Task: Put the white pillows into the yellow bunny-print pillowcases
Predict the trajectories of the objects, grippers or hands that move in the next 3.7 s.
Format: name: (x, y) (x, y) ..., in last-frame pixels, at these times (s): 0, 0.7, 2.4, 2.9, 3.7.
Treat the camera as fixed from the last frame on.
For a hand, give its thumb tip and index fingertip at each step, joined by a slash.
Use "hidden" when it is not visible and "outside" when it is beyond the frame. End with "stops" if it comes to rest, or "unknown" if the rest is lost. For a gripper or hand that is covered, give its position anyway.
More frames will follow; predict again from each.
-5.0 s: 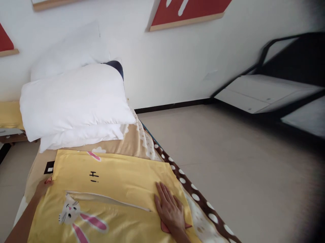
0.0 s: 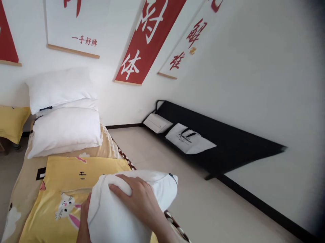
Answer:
white pillow with navy stripe: (129, 206) (156, 220) (121, 186) (140, 187) (162, 188)
left hand: (105, 231)/(89, 193) outside/(108, 184) (86, 195)/(82, 180) (78, 208)/(80, 195) (72, 208)/(78, 196)

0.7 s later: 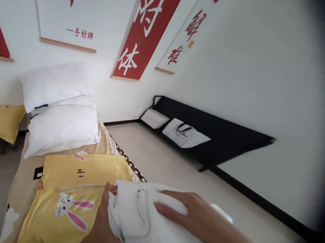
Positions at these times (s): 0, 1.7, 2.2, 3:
white pillow with navy stripe: (152, 216) (118, 183) (137, 183) (158, 182)
left hand: outside/(105, 181) (83, 193)/(79, 179) (76, 205)/(78, 192) (70, 205)/(76, 193)

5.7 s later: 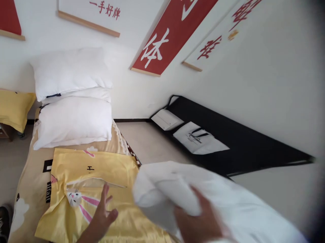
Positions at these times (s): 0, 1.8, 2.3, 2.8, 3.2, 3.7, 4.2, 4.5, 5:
yellow bunny-print pillowcase: (91, 192) (79, 190) (78, 187) (76, 191) (76, 191) (75, 187) (78, 183) (79, 182) (76, 186)
white pillow with navy stripe: (213, 202) (145, 213) (148, 209) (150, 208) (144, 212) (139, 212) (144, 218) (138, 214) (139, 217)
left hand: (114, 206)/(106, 183) (80, 177)/(82, 170) (86, 179)/(84, 173) (93, 222)/(95, 219) (87, 205)/(87, 205) (85, 209)/(85, 206) (85, 184)/(92, 181) (85, 195)/(91, 187) (72, 210)/(78, 196)
right hand: (181, 199)/(192, 187) (97, 192)/(92, 186) (86, 179)/(88, 175) (86, 175)/(88, 171) (84, 194)/(82, 187) (99, 180)/(100, 173) (92, 188)/(91, 185) (98, 175)/(97, 169) outside/(93, 234)

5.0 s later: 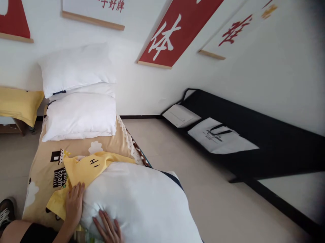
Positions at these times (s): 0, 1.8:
left hand: (77, 195)/(83, 184) (79, 182)/(83, 173)

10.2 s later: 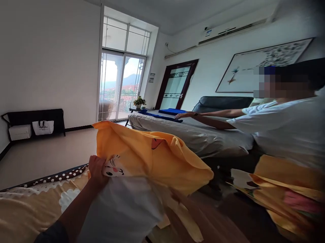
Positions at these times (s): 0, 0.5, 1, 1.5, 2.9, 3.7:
yellow bunny-print pillowcase: (150, 155) (136, 158) (149, 165) (149, 152) (126, 151) (95, 157)
white pillow with navy stripe: (124, 209) (118, 211) (118, 202) (111, 199) (102, 196) (88, 205)
left hand: (107, 164)/(107, 162) (106, 185)/(106, 177) (86, 162)/(87, 164) (80, 161)/(80, 159) (80, 170)/(84, 169) (61, 190)/(63, 188)
right hand: (155, 205)/(154, 182) (121, 154)/(126, 143) (116, 144)/(125, 157) (123, 127)/(132, 140) (109, 136)/(106, 137) (128, 145)/(127, 150)

